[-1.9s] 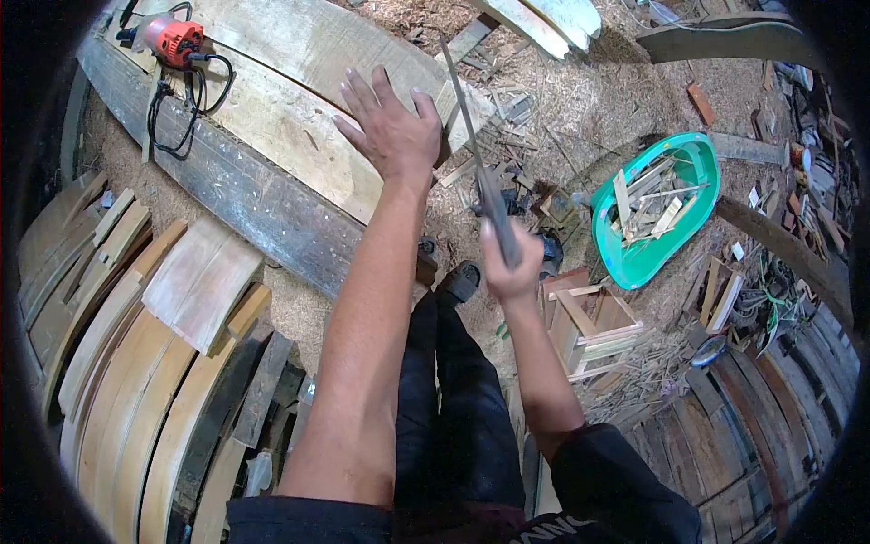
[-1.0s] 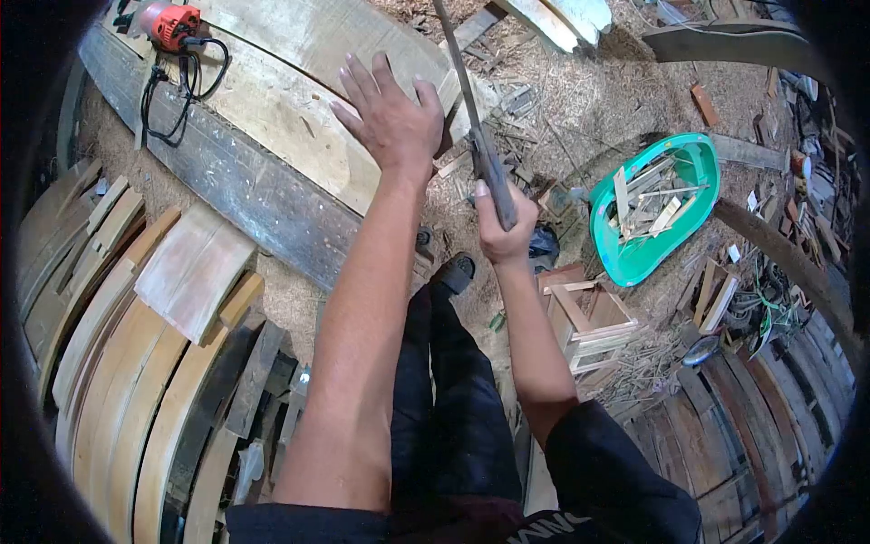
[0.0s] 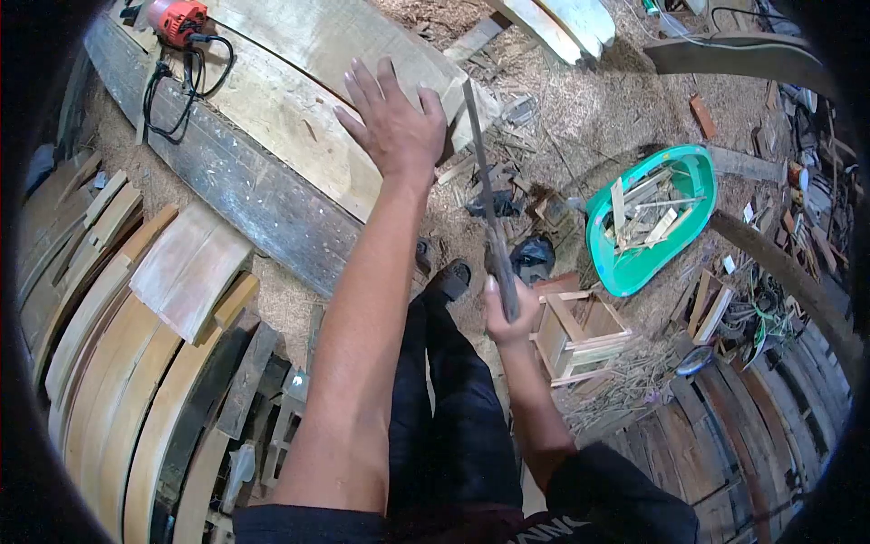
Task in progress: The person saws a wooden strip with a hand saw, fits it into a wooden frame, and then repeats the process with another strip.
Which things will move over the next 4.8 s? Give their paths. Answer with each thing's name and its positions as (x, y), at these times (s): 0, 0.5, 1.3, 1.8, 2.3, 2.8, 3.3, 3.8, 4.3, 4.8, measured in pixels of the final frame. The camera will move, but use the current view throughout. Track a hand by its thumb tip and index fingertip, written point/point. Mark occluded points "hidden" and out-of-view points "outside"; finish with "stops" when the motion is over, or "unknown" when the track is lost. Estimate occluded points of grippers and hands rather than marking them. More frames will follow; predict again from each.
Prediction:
hand saw with dark handle: (493, 222) (486, 191) (490, 207) (486, 197) (499, 184) (507, 167) (508, 160) (479, 181) (518, 155) (514, 135)
pale wooden strip: (450, 105) (451, 103) (450, 104) (449, 110) (465, 89) stops
left hand: (422, 87)/(380, 59) (422, 87)/(380, 60) (422, 88)/(378, 60) (428, 90)/(391, 64) (446, 74)/(409, 44) (445, 79)/(409, 44) unknown
right hand: (488, 268)/(488, 278) (483, 249)/(485, 260) (486, 269)/(490, 284) (482, 257)/(487, 273) (495, 251)/(497, 265) (507, 232)/(513, 250) (510, 228)/(515, 248) (480, 252)/(491, 274) (516, 234)/(529, 262) (517, 191)/(526, 216)

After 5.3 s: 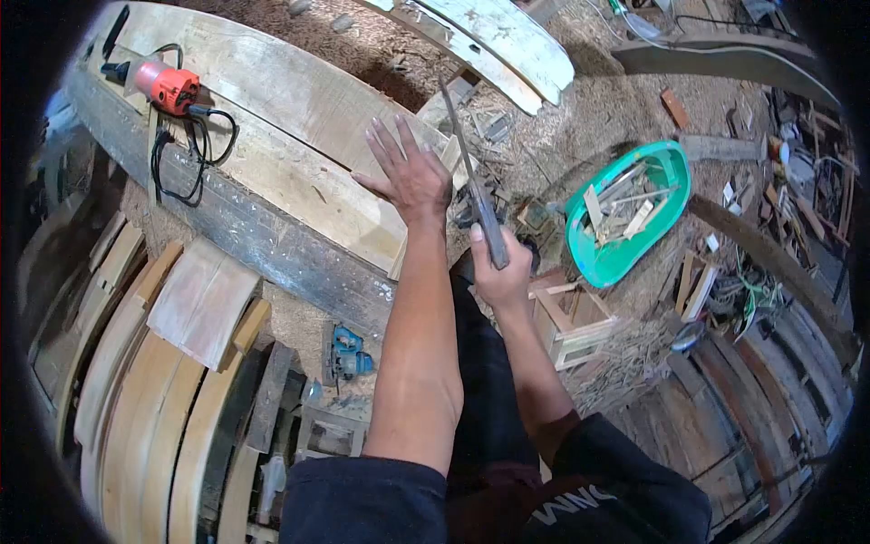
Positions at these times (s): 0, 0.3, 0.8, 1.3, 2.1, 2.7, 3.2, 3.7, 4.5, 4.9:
hand saw with dark handle: (473, 182) (477, 180) (482, 232) (477, 212) (470, 182) (483, 220) (504, 219) (487, 235) (478, 209) (473, 194)
right hand: (475, 230)/(483, 248) (480, 233)/(485, 245) (485, 289)/(496, 307) (478, 267)/(482, 279) (466, 230)/(477, 248) (485, 274)/(497, 294) (503, 287)/(507, 297) (495, 292)/(499, 303) (490, 268)/(490, 282) (486, 256)/(484, 263)

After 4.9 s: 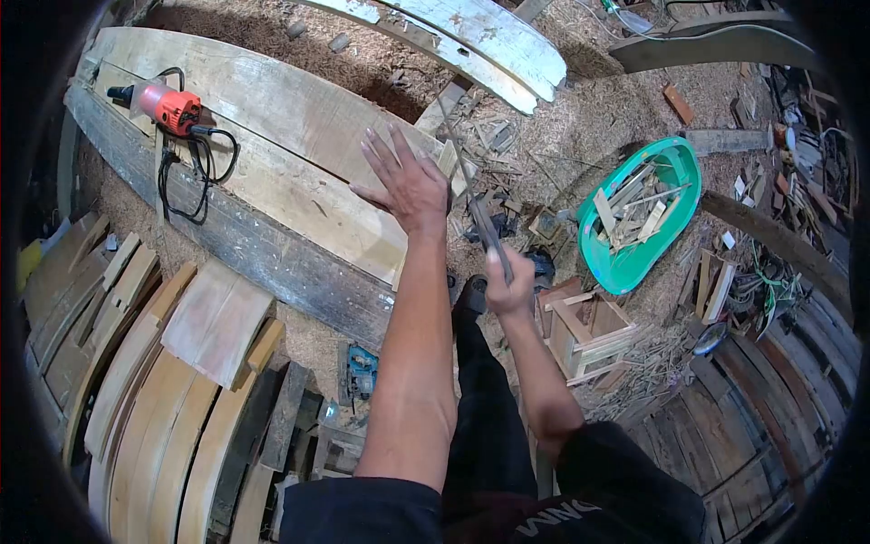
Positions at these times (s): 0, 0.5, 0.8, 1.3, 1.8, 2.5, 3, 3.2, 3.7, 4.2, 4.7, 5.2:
hand saw with dark handle: (472, 199) (476, 216) (473, 202) (479, 213) (485, 233) (487, 251) (473, 196) (488, 249) (473, 198) (473, 190) (486, 243) (488, 247)
right hand: (488, 262)/(488, 270) (489, 269)/(486, 276) (488, 263)/(483, 262) (494, 274)/(494, 283) (497, 284)/(497, 292) (498, 298)/(499, 308) (486, 249)/(489, 262) (499, 305)/(498, 309) (490, 258)/(487, 266) (487, 242)/(492, 259) (499, 299)/(497, 304) (499, 295)/(497, 301)

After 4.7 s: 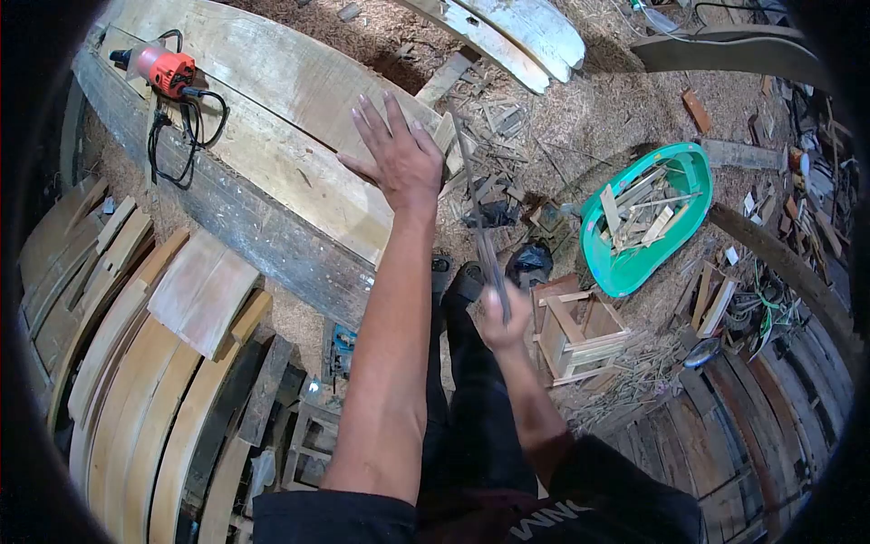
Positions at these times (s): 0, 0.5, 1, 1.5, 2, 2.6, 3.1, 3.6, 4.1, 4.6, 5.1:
hand saw with dark handle: (480, 228) (481, 233) (469, 186) (467, 163) (478, 217) (470, 188) (467, 158) (476, 188) (525, 244) (567, 267) (630, 460)
pale wooden strip: (444, 135) (443, 135) (445, 135) (444, 135) (443, 135) (444, 135) (443, 136) (444, 135) (443, 135) (447, 136) (465, 463)
right hand: (488, 291)/(486, 296) (488, 287)/(486, 293) (484, 239)/(480, 244) (481, 219)/(477, 236) (490, 281)/(490, 291) (484, 250)/(483, 259) (483, 210)/(482, 224) (489, 246)/(487, 259) (565, 295)/(557, 311) (554, 315)/(556, 325) (549, 502)/(575, 497)

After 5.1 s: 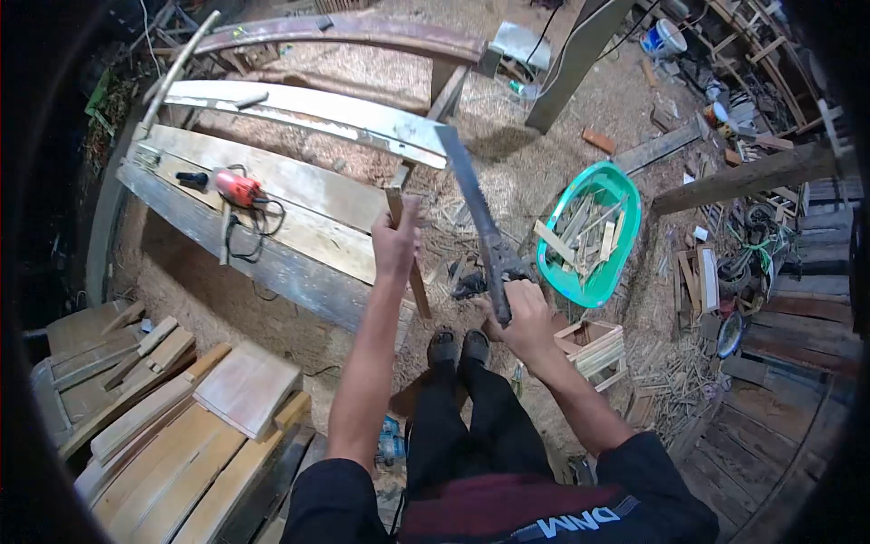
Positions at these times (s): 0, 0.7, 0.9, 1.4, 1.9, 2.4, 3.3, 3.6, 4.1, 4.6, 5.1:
hand saw with dark handle: (485, 228) (472, 508) outside outside outside outside outside (389, 412) hidden hidden (475, 280)
pale wooden strip: (409, 256) (423, 517) outside outside outside outside (216, 533) (213, 522) outside (382, 510) (399, 258)
left hand: (414, 198)/(418, 215) (395, 478)/(403, 493) outside outside unknown
right hand: (481, 300)/(502, 298) (594, 537)/(622, 499) outside/(608, 540) outside outside outside outside (375, 493)/(397, 478) unknown

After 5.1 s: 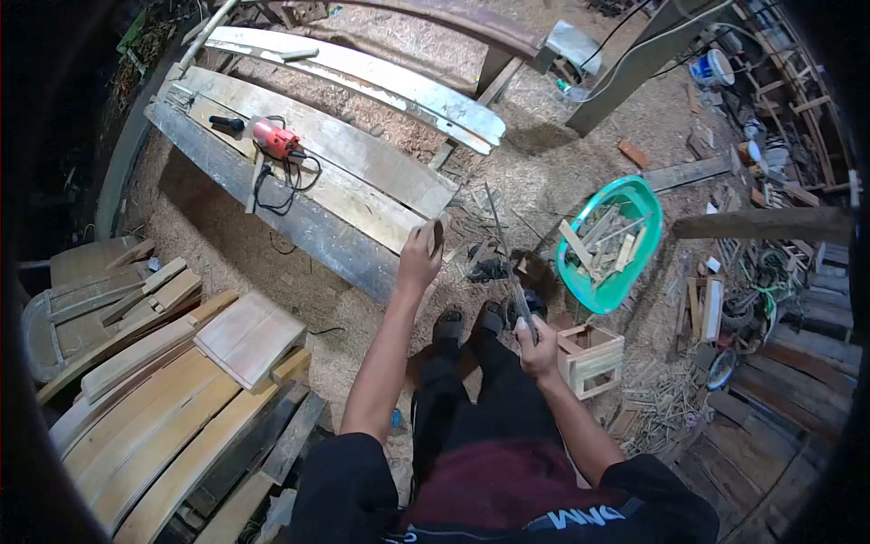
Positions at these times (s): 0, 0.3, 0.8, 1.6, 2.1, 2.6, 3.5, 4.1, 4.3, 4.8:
hand saw with dark handle: (510, 268) (480, 229) (460, 222) (451, 212) (454, 216) (461, 237) (458, 227) (446, 193) (445, 193) (435, 171)
pale wooden strip: (438, 234) (436, 197) (435, 196) (435, 194) (436, 193) (436, 193) (428, 182) (423, 172) stops
left hand: (437, 241)/(433, 218) (439, 202)/(433, 185) (418, 189)/(396, 183) (419, 189)/(398, 182) (419, 190)/(398, 182) (419, 189)/(398, 182) (415, 178)/(399, 164) (409, 172)/(396, 156) stops
right hand: (519, 320)/(520, 331) (486, 256)/(490, 265) (468, 247)/(471, 257) (456, 235)/(458, 248) (462, 244)/(463, 253) (466, 260)/(467, 268) (463, 249)/(468, 256) (453, 214)/(460, 222) (452, 215)/(460, 224) (442, 189)/(450, 198)

